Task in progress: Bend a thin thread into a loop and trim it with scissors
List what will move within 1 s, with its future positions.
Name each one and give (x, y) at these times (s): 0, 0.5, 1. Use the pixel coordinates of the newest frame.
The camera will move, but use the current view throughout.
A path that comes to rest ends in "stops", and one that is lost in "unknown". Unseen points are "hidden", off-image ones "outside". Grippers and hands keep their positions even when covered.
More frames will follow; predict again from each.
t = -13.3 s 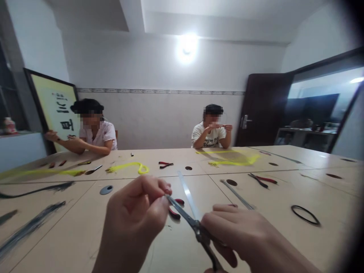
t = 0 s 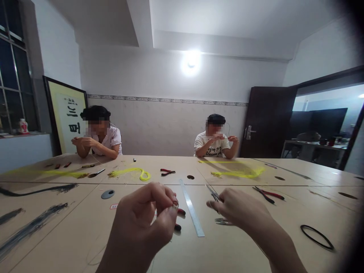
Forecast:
metal scissors: (217, 198) (217, 202) (219, 209)

